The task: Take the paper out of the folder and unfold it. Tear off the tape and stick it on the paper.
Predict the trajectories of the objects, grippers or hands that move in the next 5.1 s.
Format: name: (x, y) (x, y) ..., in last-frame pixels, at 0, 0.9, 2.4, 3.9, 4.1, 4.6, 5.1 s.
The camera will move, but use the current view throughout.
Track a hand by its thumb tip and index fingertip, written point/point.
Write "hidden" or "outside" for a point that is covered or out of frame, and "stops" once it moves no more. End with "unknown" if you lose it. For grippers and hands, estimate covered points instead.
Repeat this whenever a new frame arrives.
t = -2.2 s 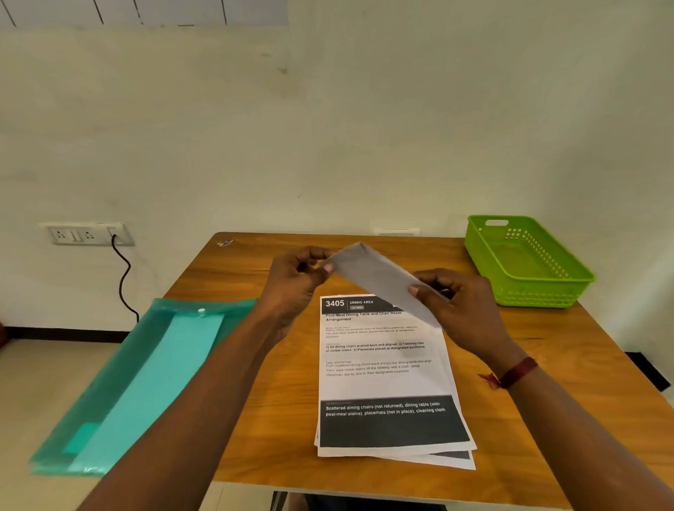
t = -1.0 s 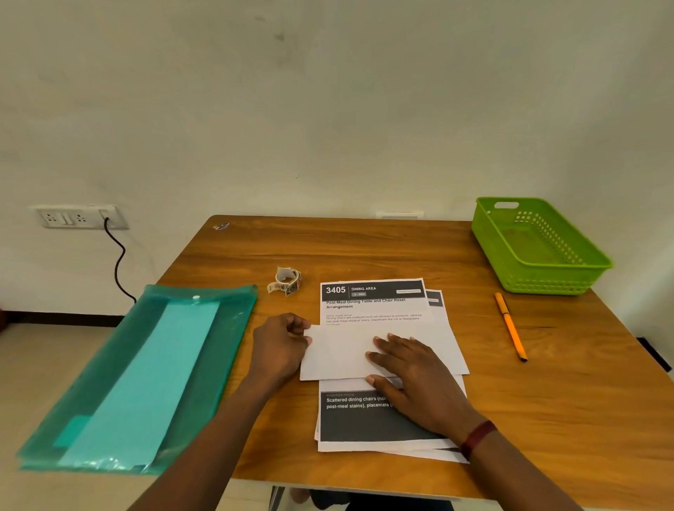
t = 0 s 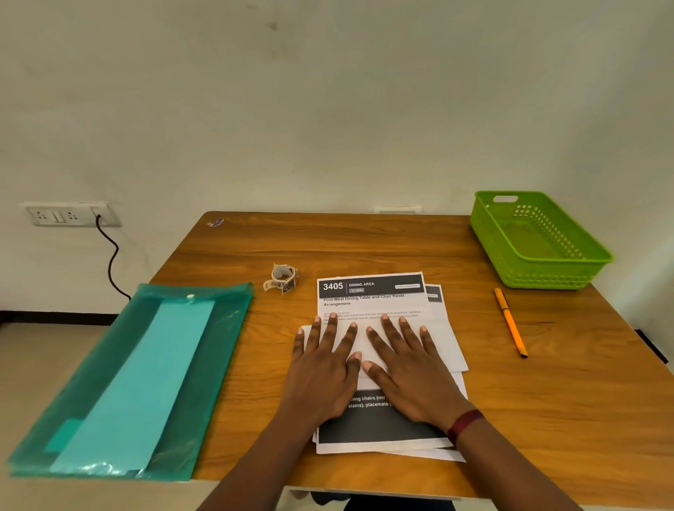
small roll of printed tape: (282, 277) (282, 277) (355, 312) (378, 329) (380, 328) (375, 320) (304, 274)
left hand: (357, 352)/(351, 317) (333, 322)/(326, 303) (361, 331)/(357, 315) (385, 347)/(376, 335) (378, 344)/(375, 335) (369, 335)/(368, 327) (299, 285)/(295, 273)
right hand: (368, 361)/(371, 322) (404, 351)/(408, 318) (409, 351)/(412, 334) (395, 329)/(392, 321) (398, 329)/(393, 319) (405, 325)/(400, 318) (402, 324)/(396, 327)

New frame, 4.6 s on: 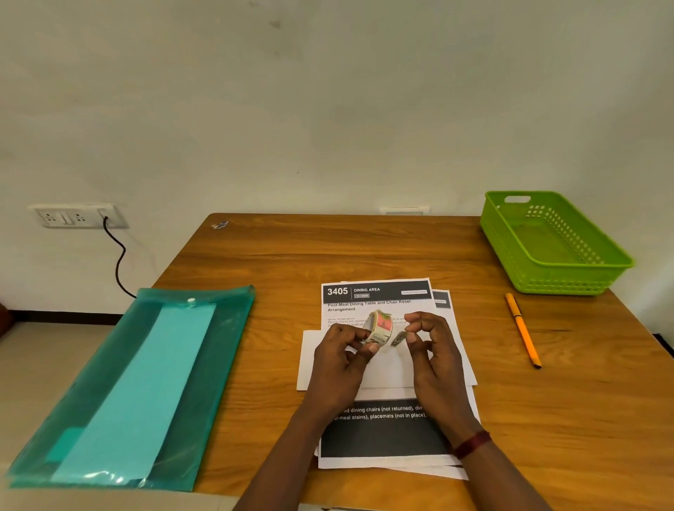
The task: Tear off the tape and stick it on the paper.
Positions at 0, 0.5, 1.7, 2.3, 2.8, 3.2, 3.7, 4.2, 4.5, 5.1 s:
small roll of printed tape: (379, 328) (307, 279) (287, 281) stops
small piece of printed tape: (399, 338) (393, 341) (394, 340) (425, 327) (442, 328) (446, 329) stops
left hand: (374, 343)/(373, 335) (301, 291)/(298, 278) (331, 317)/(327, 298) (407, 363)/(411, 344) (414, 379)/(430, 338) (424, 371)/(443, 322) (427, 369)/(443, 324) (427, 372)/(440, 326) (428, 367)/(440, 326) (427, 373)/(438, 332)
right hand: (411, 334)/(405, 326) (408, 332)/(401, 335) (408, 337)/(404, 335) (437, 323)/(432, 323) (447, 318)/(441, 321) (455, 320)/(445, 322) (451, 323)/(444, 324) (449, 328)/(449, 317) (451, 335)/(449, 318) (461, 333)/(458, 321)

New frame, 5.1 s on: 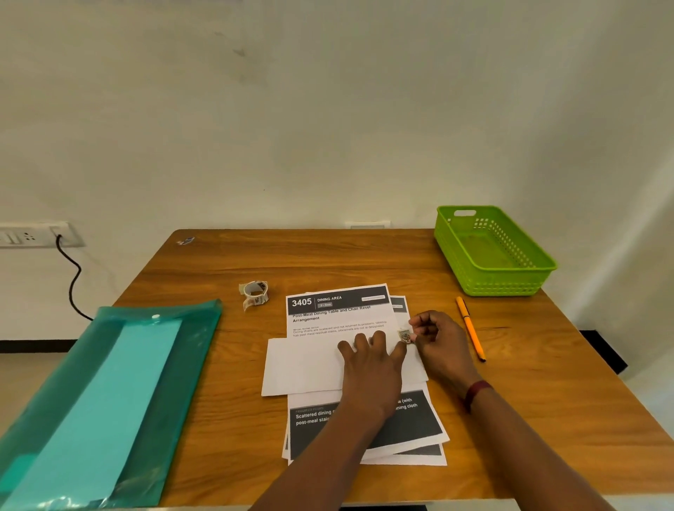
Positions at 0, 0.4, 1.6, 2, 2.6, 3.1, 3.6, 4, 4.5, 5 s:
white paper envelope: (343, 360) (347, 360) (356, 370) (359, 372) (385, 303) (443, 268) (498, 241) (502, 247) (488, 246) (489, 241)
small piece of printed tape: (405, 335) (410, 335) (403, 325) (391, 320) (379, 238) (422, 207) hidden hidden hidden hidden
left hand: (387, 373)/(396, 335) (340, 344)/(347, 314) (326, 352)/(316, 357) (326, 355)/(321, 367) (354, 302)/(357, 309) (426, 278)/(423, 280) (493, 260)/(472, 245) (502, 260)/(476, 241) (489, 261)/(489, 250) (487, 266)/(493, 245)
right hand: (418, 334)/(414, 323) (387, 359)/(380, 348) (345, 387)/(349, 392) (367, 372)/(369, 401) (416, 329)/(414, 340) (479, 303)/(466, 311) (539, 239)/(529, 252) (533, 245)/(533, 261) (519, 242)/(537, 268) (502, 255)/(510, 261)

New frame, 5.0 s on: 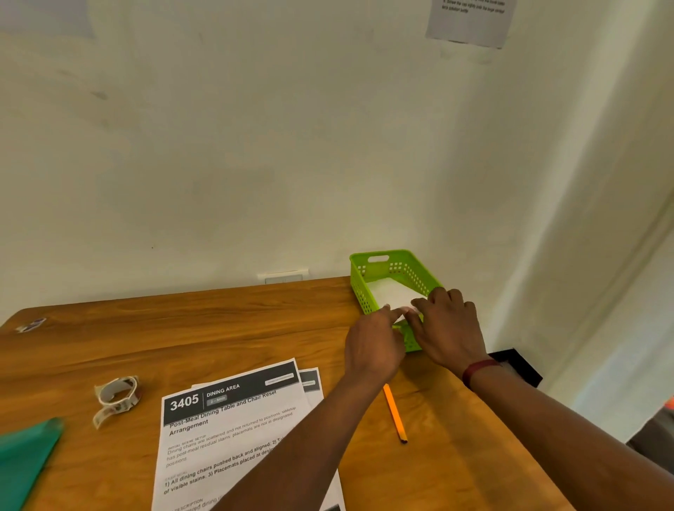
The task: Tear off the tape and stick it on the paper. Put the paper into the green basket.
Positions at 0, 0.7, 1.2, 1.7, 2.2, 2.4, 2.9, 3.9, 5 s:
white paper envelope: (397, 296) (402, 309) stops
printed sheet headed 3405: (244, 466) (244, 466) (257, 484) (265, 481) (274, 474) (275, 471) (274, 471) (270, 490) (268, 492)
left hand: (396, 327)/(400, 302) (222, 423)/(220, 378) (173, 461)/(166, 423) (189, 473)/(176, 434) (221, 435)/(213, 368) (214, 455)/(223, 356) (213, 452)/(224, 352) (222, 460)/(222, 413) (217, 459)/(206, 417)
right hand: (411, 311)/(421, 314) (325, 420)/(335, 383) (257, 499)/(262, 453) (269, 493)/(280, 465) (274, 424)/(278, 373) (286, 432)/(274, 360) (288, 430)/(269, 353) (251, 466)/(261, 406) (251, 470)/(273, 407)

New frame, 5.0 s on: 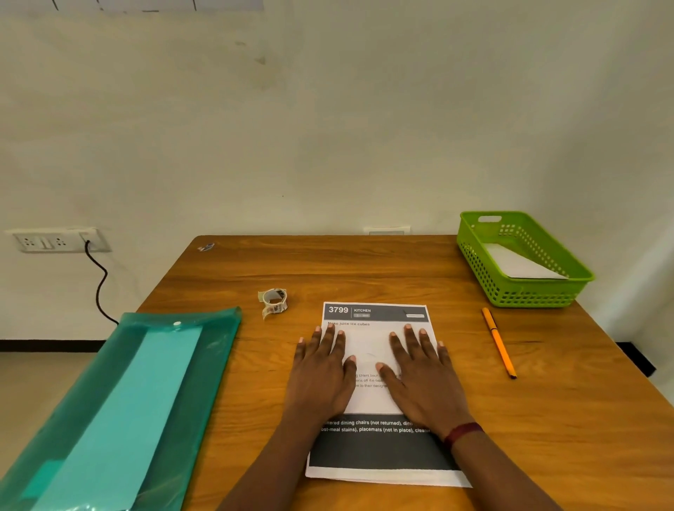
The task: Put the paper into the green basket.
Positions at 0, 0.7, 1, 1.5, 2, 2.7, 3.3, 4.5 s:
printed sheet headed 3405: (379, 395) (384, 392) (382, 391) (382, 391) (383, 399) (377, 412) (374, 409) (380, 413)
left hand: (352, 355)/(340, 325) (354, 361)/(351, 314) (352, 363)/(354, 320) (353, 361)/(347, 318) (344, 353)/(341, 331) (356, 408)/(351, 367) (369, 398)/(358, 357) (348, 410)/(341, 353)
right hand: (383, 363)/(393, 327) (392, 357)/(387, 318) (390, 357)/(387, 317) (392, 356)/(391, 318) (403, 354)/(404, 338) (398, 410)/(403, 382) (375, 399)/(374, 368) (401, 404)/(398, 353)

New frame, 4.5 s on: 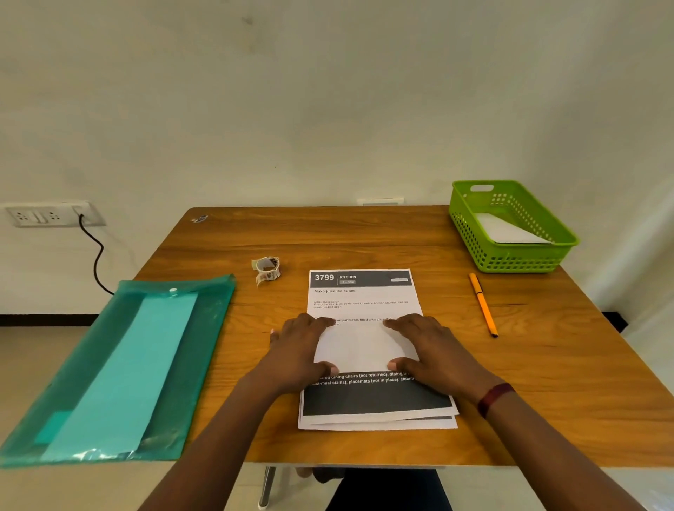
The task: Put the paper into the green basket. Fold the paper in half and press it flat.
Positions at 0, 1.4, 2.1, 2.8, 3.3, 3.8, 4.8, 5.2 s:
printed sheet headed 3405: (368, 369) (361, 351) (353, 350) (357, 351) (356, 348) (355, 349) (374, 356) (374, 356)
left hand: (338, 366)/(331, 315) (335, 371)/(332, 331) (351, 353)/(345, 318) (348, 357)/(329, 318) (347, 356)/(329, 319) (348, 356)/(328, 318) (165, 329)/(146, 303) (88, 342)/(76, 335)
right hand: (387, 360)/(385, 314) (384, 375)/(382, 341) (356, 357)/(354, 321) (362, 367)/(375, 321) (363, 366)/(375, 321) (363, 366)/(376, 320) (222, 318)/(222, 286) (166, 332)/(168, 310)

